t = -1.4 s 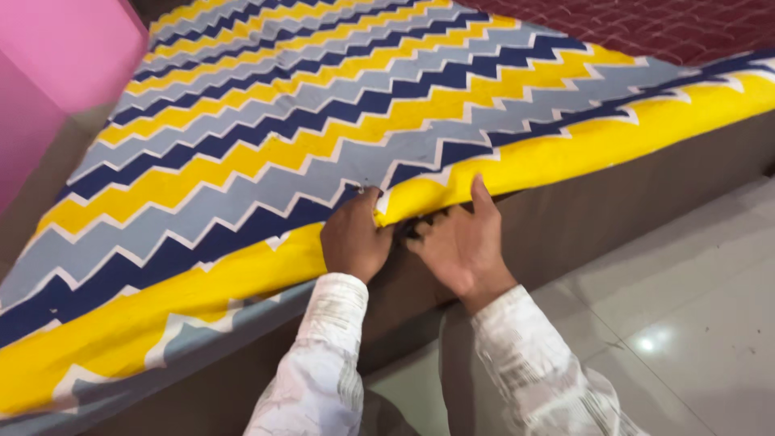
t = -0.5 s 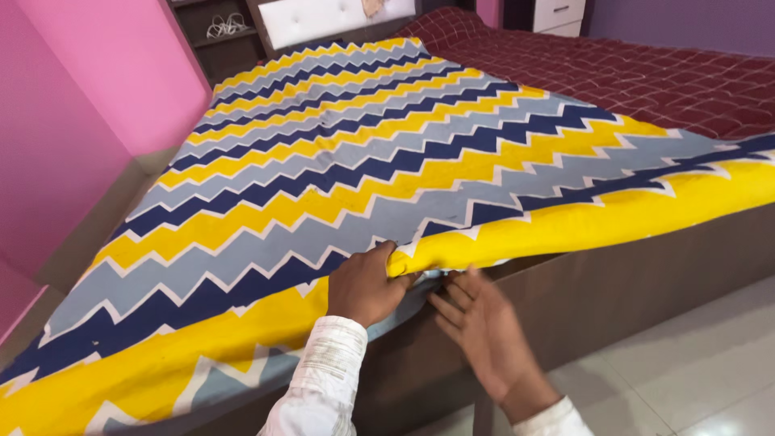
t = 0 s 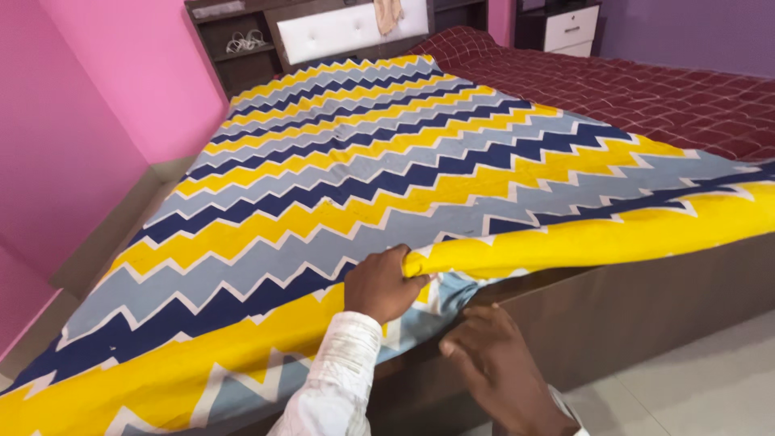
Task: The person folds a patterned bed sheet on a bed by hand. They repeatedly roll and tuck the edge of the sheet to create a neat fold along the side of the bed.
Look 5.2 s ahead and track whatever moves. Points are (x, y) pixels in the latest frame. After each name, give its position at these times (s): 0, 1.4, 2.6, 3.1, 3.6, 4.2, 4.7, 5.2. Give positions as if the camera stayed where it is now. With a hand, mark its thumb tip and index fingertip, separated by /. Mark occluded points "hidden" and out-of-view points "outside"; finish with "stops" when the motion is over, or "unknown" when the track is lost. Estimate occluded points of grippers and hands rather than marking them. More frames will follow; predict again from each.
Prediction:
yellow, navy and grey zigzag bed sheet: (363, 194) (363, 193) (336, 197) (353, 195) (352, 196) (356, 201) (359, 198) (366, 197)
left hand: (431, 277)/(410, 266) (427, 285)/(414, 254) (422, 281)/(398, 274) (425, 279)/(405, 267) (432, 271)/(404, 264) (426, 284)/(414, 260) (427, 291)/(418, 263) (462, 293)/(453, 274)
right hand: (445, 350)/(446, 339) (441, 300)/(444, 287) (471, 251)/(424, 261) (441, 302)/(433, 290) (439, 314)/(451, 315) (473, 300)/(447, 297) (493, 240)/(435, 250) (545, 267)/(502, 256)

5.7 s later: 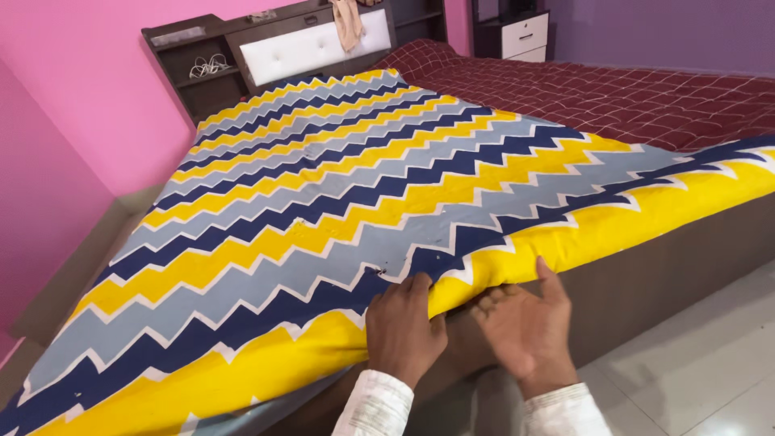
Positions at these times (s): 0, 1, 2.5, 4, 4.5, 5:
yellow, navy and grey zigzag bed sheet: (341, 212) (329, 212) (259, 260) (269, 259) (275, 259) (267, 266)
left hand: (436, 312)/(426, 284) (358, 315)/(339, 308) (311, 324)/(294, 298) (316, 312)/(295, 307) (335, 315)/(309, 293) (333, 305)/(307, 289)
right hand: (549, 242)/(487, 242) (490, 298)/(477, 296) (332, 314)/(331, 284) (329, 312)/(337, 319) (361, 372)/(356, 356) (368, 367)/(375, 363)

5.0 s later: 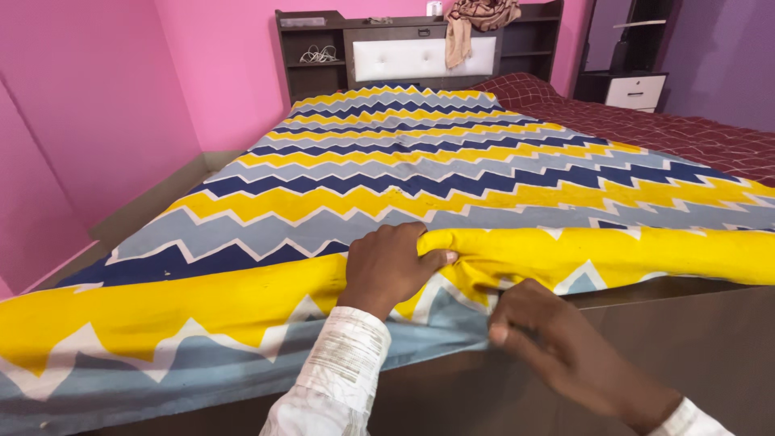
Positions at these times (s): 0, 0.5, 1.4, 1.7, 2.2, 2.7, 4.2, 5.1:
yellow, navy and grey zigzag bed sheet: (400, 196) (396, 195) (406, 198) (414, 195) (406, 190) (432, 194) stops
left hand: (457, 258)/(424, 240) (458, 273)/(436, 239) (484, 264)/(470, 229) (492, 273)/(476, 225) (487, 268)/(483, 238) (513, 261)/(506, 227) (553, 282)/(511, 241) (527, 270)/(527, 233)
right hand: (494, 333)/(500, 333) (525, 287)/(510, 283) (471, 290)/(472, 290) (506, 325)/(490, 295) (521, 277)/(525, 284) (533, 285)/(535, 294) (623, 278)/(623, 280) (641, 206)/(567, 216)

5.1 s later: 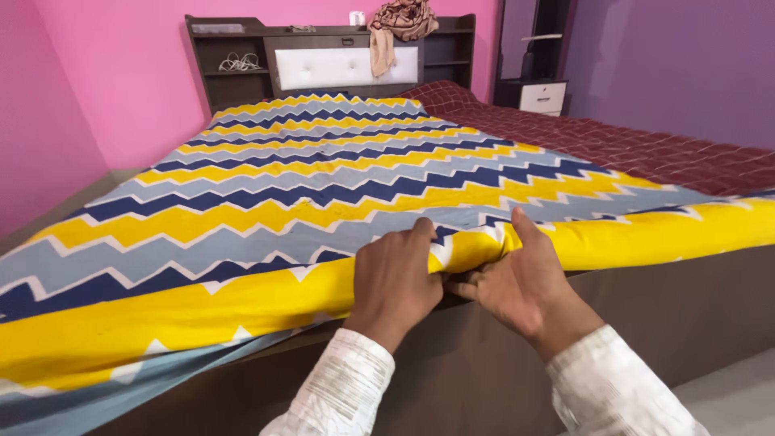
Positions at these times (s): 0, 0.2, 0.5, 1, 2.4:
yellow, navy and grey zigzag bed sheet: (339, 206) (344, 203) (325, 206) (312, 208) (323, 202)
left hand: (429, 274)/(426, 240) (439, 282)/(426, 246) (437, 287)/(425, 248) (408, 288)/(401, 257) (404, 279)/(398, 239)
right hand: (517, 209)/(462, 222) (518, 198)/(472, 192) (536, 205)/(504, 193) (574, 201)/(526, 194) (569, 194)/(527, 179)

